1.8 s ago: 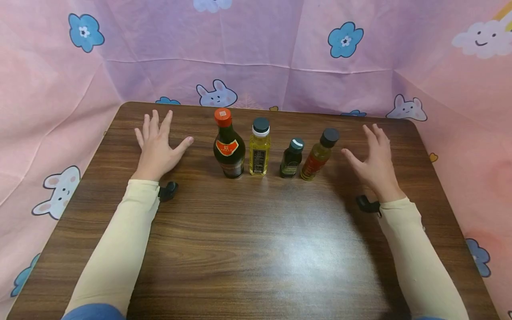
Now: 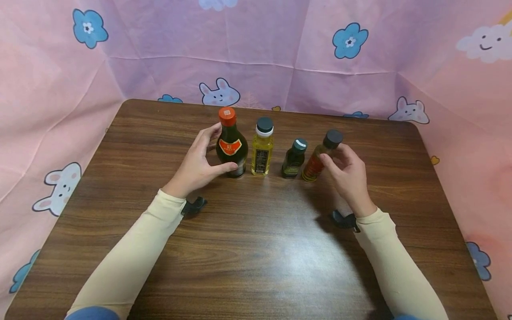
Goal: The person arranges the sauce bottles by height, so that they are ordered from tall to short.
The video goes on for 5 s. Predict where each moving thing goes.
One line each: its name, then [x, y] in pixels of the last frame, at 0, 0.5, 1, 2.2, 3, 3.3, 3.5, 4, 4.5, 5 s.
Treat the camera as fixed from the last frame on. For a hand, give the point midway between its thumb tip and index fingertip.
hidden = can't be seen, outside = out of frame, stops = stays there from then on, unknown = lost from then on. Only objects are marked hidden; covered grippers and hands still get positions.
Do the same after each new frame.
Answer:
large dark green bottle with red cap: [232, 147] [232, 146] [232, 146] [229, 147] [219, 128] [220, 120] [221, 117] [224, 112] stops
left hand: [222, 145] [224, 146] [224, 146] [220, 147] [211, 126] [212, 118] [214, 114] stops

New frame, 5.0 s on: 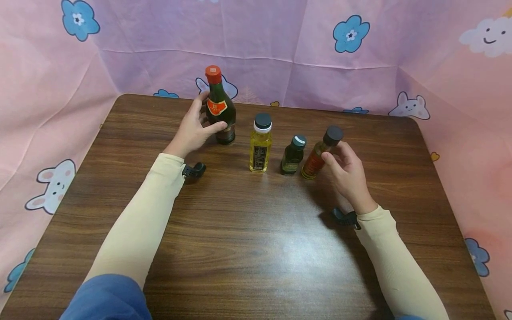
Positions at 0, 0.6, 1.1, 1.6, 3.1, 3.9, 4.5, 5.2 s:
yellow oil bottle with black label: [260, 145] [260, 145] [260, 145] [260, 145] [260, 145] [261, 146] [260, 146] [261, 128]
left hand: [210, 106] [210, 107] [200, 114] [218, 132] [252, 139] [253, 140] [252, 139] [253, 119]

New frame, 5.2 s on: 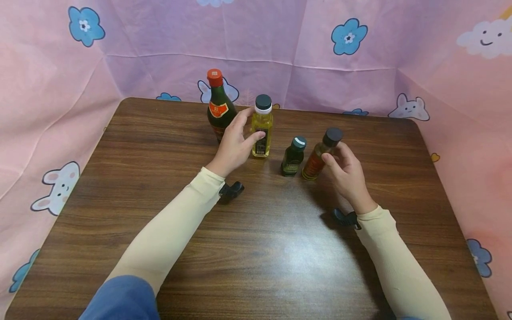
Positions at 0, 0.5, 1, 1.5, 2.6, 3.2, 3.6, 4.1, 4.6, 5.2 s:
slim bottle with red label and black cap: [320, 156] [320, 155] [321, 155] [321, 155] [320, 155] [320, 156] [322, 154] [325, 151] [328, 145] [320, 132]
right hand: [316, 149] [315, 149] [315, 149] [315, 149] [316, 148] [316, 146] [318, 144] [321, 140] [325, 131] [315, 117]

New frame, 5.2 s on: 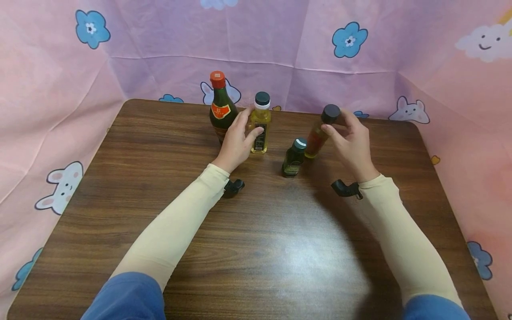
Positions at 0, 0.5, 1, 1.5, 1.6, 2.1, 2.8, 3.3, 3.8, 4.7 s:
slim bottle with red label and black cap: [321, 133] [305, 126] [295, 128] stops
right hand: [316, 119] [300, 114] [292, 115] [290, 114] [289, 114] [291, 112] [304, 139] [289, 151] stops

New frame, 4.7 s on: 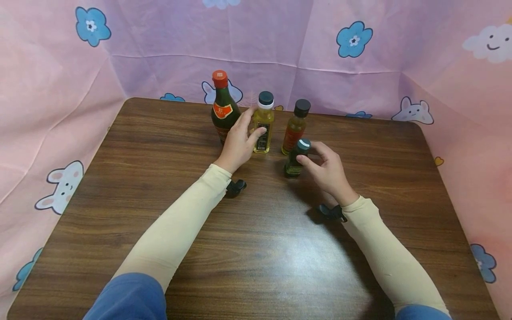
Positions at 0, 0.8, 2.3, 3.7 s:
small dark green bottle: [298, 158] [320, 150] [323, 138] [323, 138]
right hand: [291, 152] [316, 141] [319, 129] [318, 129]

